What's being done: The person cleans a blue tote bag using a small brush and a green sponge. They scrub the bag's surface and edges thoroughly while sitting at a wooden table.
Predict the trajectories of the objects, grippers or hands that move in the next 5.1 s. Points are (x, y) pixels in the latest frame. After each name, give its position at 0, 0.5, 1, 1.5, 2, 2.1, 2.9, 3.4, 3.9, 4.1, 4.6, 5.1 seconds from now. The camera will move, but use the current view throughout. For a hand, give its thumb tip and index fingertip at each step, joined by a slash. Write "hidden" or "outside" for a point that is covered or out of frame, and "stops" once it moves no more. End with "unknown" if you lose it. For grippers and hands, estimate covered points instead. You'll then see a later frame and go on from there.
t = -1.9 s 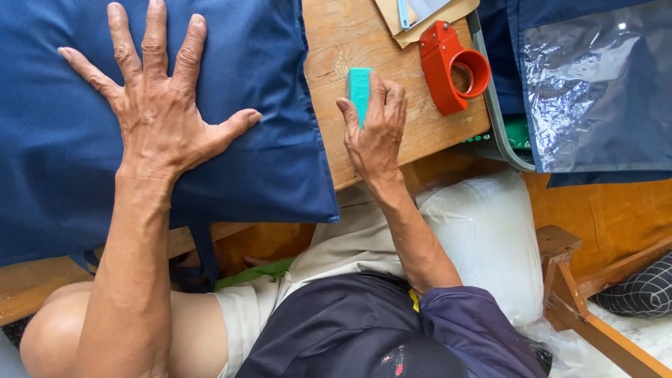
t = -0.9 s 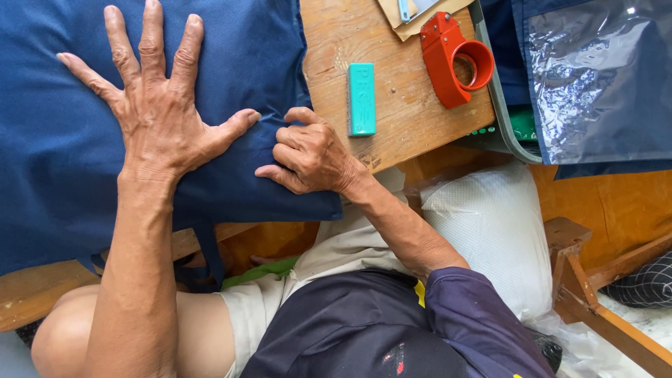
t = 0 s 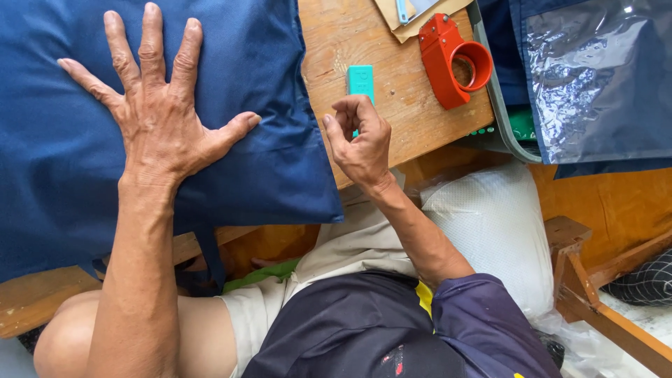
green rectangular scrub brush: (361, 92) (361, 92) (361, 92) (361, 92) (361, 92) (361, 92) (240, 38) (329, 162) (243, 151) (298, 220) (163, 146) (302, 220)
small light blue handled brush: (401, 11) (343, 64) (283, 119) (330, 100) (375, 4) (377, 5) (407, 11) stops
left hand: (262, 115)/(199, 18) (264, 119)/(200, 22) (272, 130)/(196, 16) (273, 133)/(195, 17) (271, 136)/(195, 18) (270, 138)/(197, 21) (187, 78)/(192, 17) (187, 77)/(189, 19) (163, 64)/(190, 29) (177, 68)/(189, 26) outside (213, 95)/(176, 26)
right hand: (328, 116)/(336, 112) outside/(390, 1) (315, 137)/(310, 137) (349, 124)/(348, 131) (389, 19)/(394, 15) (411, 8)/(394, 16) (238, 68)/outside (333, 177)/(320, 144) (257, 156)/(236, 124) (310, 209)/(286, 208) (188, 127)/(159, 109) (312, 211)/(293, 208)

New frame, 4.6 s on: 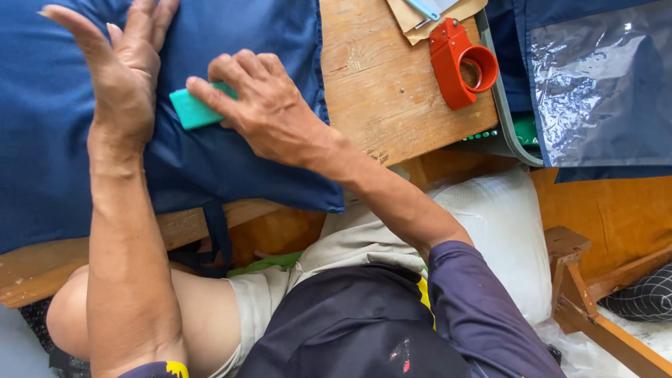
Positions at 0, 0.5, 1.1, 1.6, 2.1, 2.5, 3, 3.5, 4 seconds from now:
green rectangular scrub brush: (202, 105) (314, 201) (286, 87) (336, 98) (260, 3) (270, 13) (301, 20) (343, 30) outside
left hand: (65, 28)/outside (245, 69)/(213, 8) (260, 75)/(258, 26) (277, 87)/(259, 22) (268, 87)/(250, 18) (266, 85)/(253, 25) (278, 87)/(260, 27) stops
right hand: (216, 100)/(193, 80) (322, 197)/(304, 192) (267, 104)/(281, 56) (319, 109)/(320, 77) (244, 27)/outside (254, 28)/outside (285, 30)/outside (324, 46)/(334, 6) outside

